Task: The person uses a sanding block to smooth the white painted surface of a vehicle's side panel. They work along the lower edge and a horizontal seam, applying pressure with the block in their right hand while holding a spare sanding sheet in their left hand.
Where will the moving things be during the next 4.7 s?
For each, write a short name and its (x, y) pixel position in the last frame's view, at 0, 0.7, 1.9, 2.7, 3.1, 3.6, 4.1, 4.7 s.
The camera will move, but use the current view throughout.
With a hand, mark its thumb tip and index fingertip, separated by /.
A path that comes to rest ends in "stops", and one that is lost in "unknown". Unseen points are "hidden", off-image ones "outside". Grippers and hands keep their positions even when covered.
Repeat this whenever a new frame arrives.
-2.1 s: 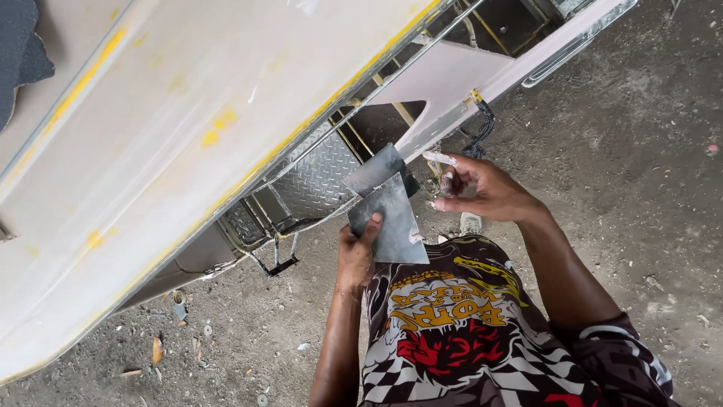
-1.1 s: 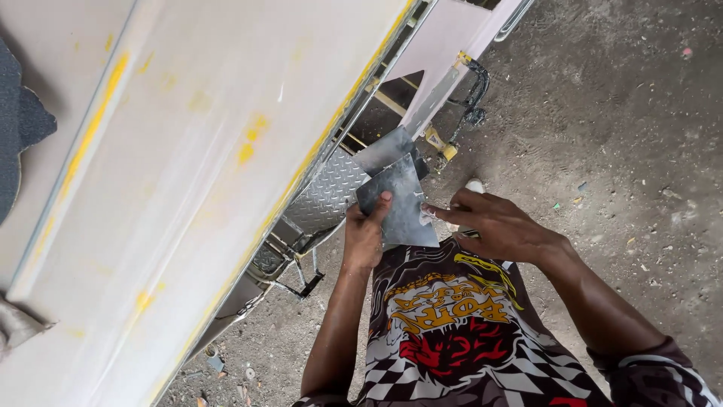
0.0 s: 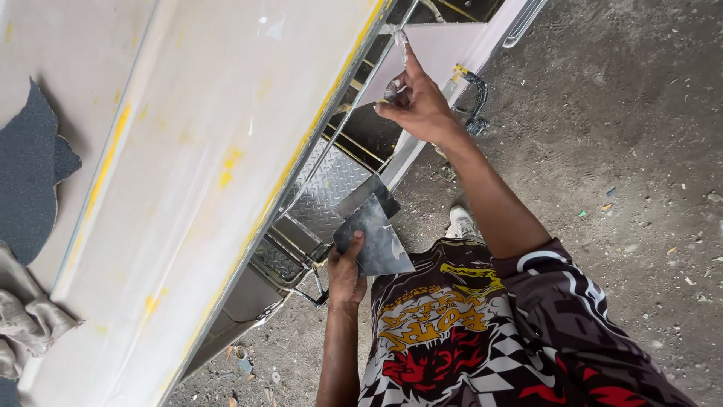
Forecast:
grey metal putty scraper plate: (373, 240) (371, 238) (379, 237) (381, 236) stops
metal putty scraper with black grip: (368, 199) (368, 197) (374, 194) (376, 194) (379, 194) stops
left hand: (359, 235)/(363, 234) (357, 233)/(359, 232) (364, 232)/(368, 229) (368, 232)/(370, 232) (372, 231)/(376, 230) stops
right hand: (380, 110)/(409, 41) (358, 113)/(395, 43) (356, 113)/(392, 46) (394, 82)/(409, 16) (385, 104)/(403, 37) (370, 109)/(401, 46) (379, 86)/(403, 14) (370, 112)/(395, 45)

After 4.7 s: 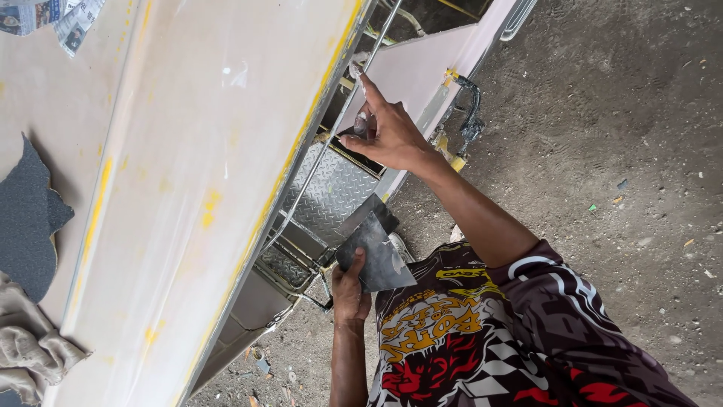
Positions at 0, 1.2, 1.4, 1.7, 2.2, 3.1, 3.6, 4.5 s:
grey metal putty scraper plate: (374, 256) (370, 262) (368, 262) (367, 264) (365, 269) stops
metal putty scraper with black grip: (368, 214) (363, 221) (361, 221) (359, 227) stops
left hand: (359, 251)/(365, 247) (355, 259)/(362, 258) (354, 260)/(359, 257) (352, 259)/(358, 256) (351, 264)/(356, 261) stops
right hand: (347, 138)/(366, 69) (360, 174)/(328, 118) (360, 173)/(353, 116) (337, 204)/(338, 140) (334, 199)/(336, 134) (328, 195)/(341, 132) (329, 189)/(344, 124) (332, 177)/(339, 117)

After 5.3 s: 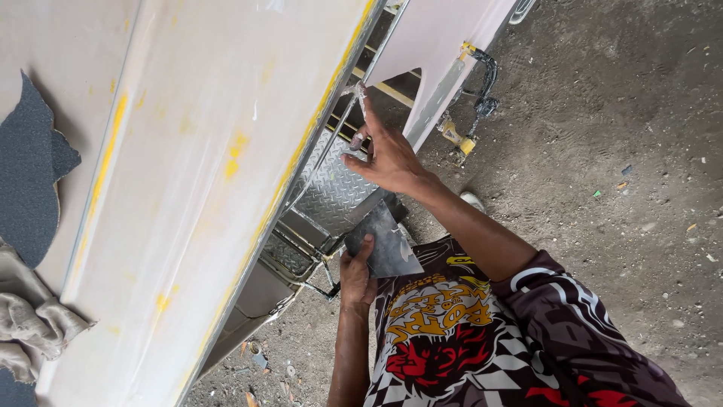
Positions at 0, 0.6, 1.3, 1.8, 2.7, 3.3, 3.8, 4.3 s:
grey metal putty scraper plate: (383, 243) (371, 248) (371, 249) (376, 235) (391, 233) (355, 237) (391, 261) (368, 238)
metal putty scraper with black grip: (377, 203) (363, 211) (357, 213) (368, 190) (430, 219) (409, 283) (397, 203) (365, 184)
left hand: (369, 238)/(372, 236) (359, 242)/(362, 240) (357, 243)/(360, 237) (357, 233)/(364, 225) (381, 235)/(392, 239) (345, 249)/(353, 241) (369, 253)/(374, 244) (349, 235)/(356, 230)
right hand: (344, 161)/(371, 89) (324, 164)/(353, 102) (337, 190)/(356, 122) (424, 256)/(389, 224) (432, 244)/(415, 213) (419, 322)/(399, 302) (432, 203)/(422, 186) (419, 268)/(384, 248)

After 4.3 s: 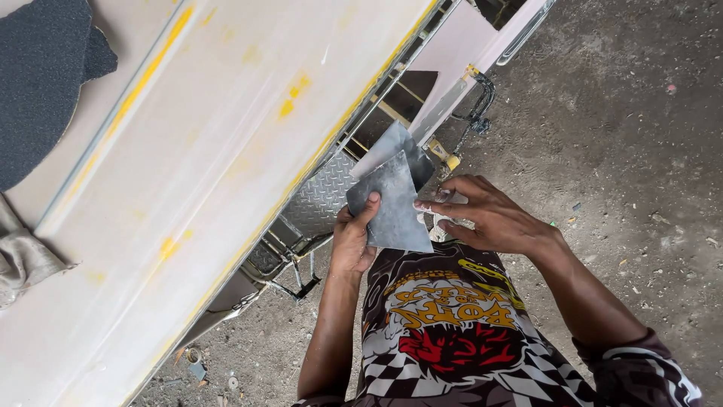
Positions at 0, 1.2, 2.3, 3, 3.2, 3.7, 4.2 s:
grey metal putty scraper plate: (390, 205) (352, 224) stops
metal putty scraper with black grip: (395, 149) (365, 187) stops
left hand: (373, 198)/(376, 197) (340, 216)/(339, 218) (343, 213)/(344, 212) (341, 216)/(341, 216) stops
right hand: (444, 233)/(416, 207) (364, 109)/(399, 70) (350, 124)/(382, 69) (353, 124)/(393, 67) (350, 131)/(392, 71) (371, 115)/(409, 58) (351, 130)/(391, 74)

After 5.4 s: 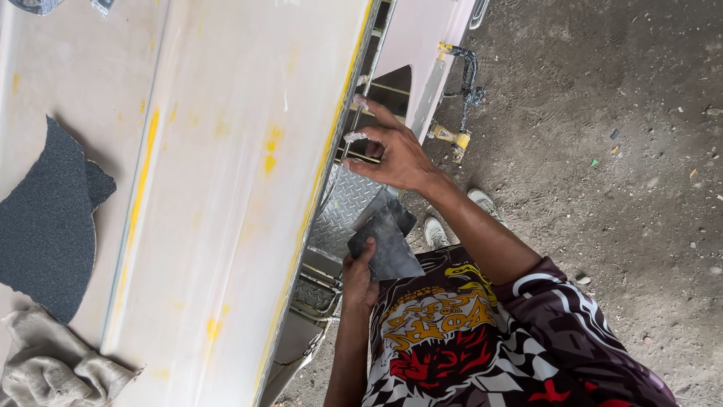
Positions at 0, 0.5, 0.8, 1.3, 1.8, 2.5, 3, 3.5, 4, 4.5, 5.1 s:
grey metal putty scraper plate: (385, 245) (384, 247) (384, 247) (385, 246) (386, 247) (389, 245) (394, 242) (405, 233) (419, 228) (429, 218) (434, 216)
metal putty scraper with black grip: (386, 206) (385, 207) (385, 207) (386, 206) (387, 208) (390, 206) (395, 205) (407, 203) (412, 191) (418, 179) (422, 177)
left hand: (370, 241)/(369, 241) (370, 242)/(372, 242) (370, 242)/(371, 242) (371, 242)/(369, 242) (371, 243)/(371, 242) (376, 240)/(375, 239) (380, 235)/(377, 238) (390, 228)/(387, 228) (403, 221)/(403, 218) (416, 215)/(416, 214) (420, 214)/(420, 216)
right hand: (349, 165)/(353, 134) (352, 150)/(363, 122) (356, 146)/(365, 112) (350, 161)/(366, 141) (354, 148)/(369, 116) (355, 163)/(375, 144) (348, 169)/(365, 152) (357, 158)/(366, 138) (366, 165)/(362, 140) (391, 96)/(398, 79) (380, 85)/(387, 57)

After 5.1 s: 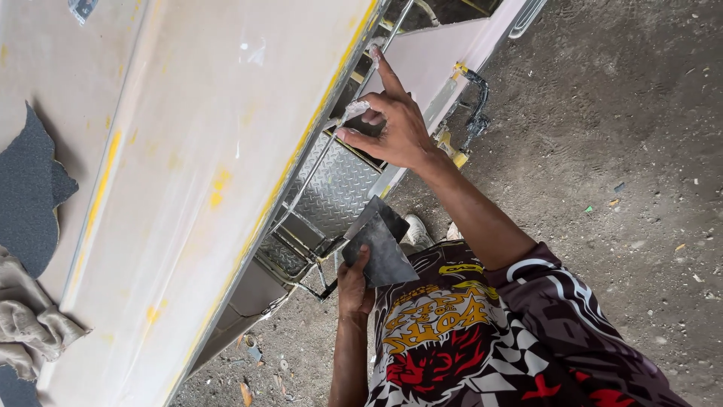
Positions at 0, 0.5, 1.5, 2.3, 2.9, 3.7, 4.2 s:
grey metal putty scraper plate: (378, 252) (369, 240) (420, 217) stops
metal putty scraper with black grip: (378, 213) (372, 200) (413, 177) stops
left hand: (364, 249)/(368, 247) (355, 232)/(360, 227) (405, 215)/(412, 214) (409, 214)/(415, 213) (407, 216)/(414, 217) (409, 211)/(416, 210) (408, 209)/(415, 209)
right hand: (342, 133)/(360, 103) (353, 127)/(370, 107) (379, 127)/(381, 91) (381, 124)/(391, 96) (381, 116)/(401, 86) (396, 108)/(414, 76) (380, 135)/(393, 107)

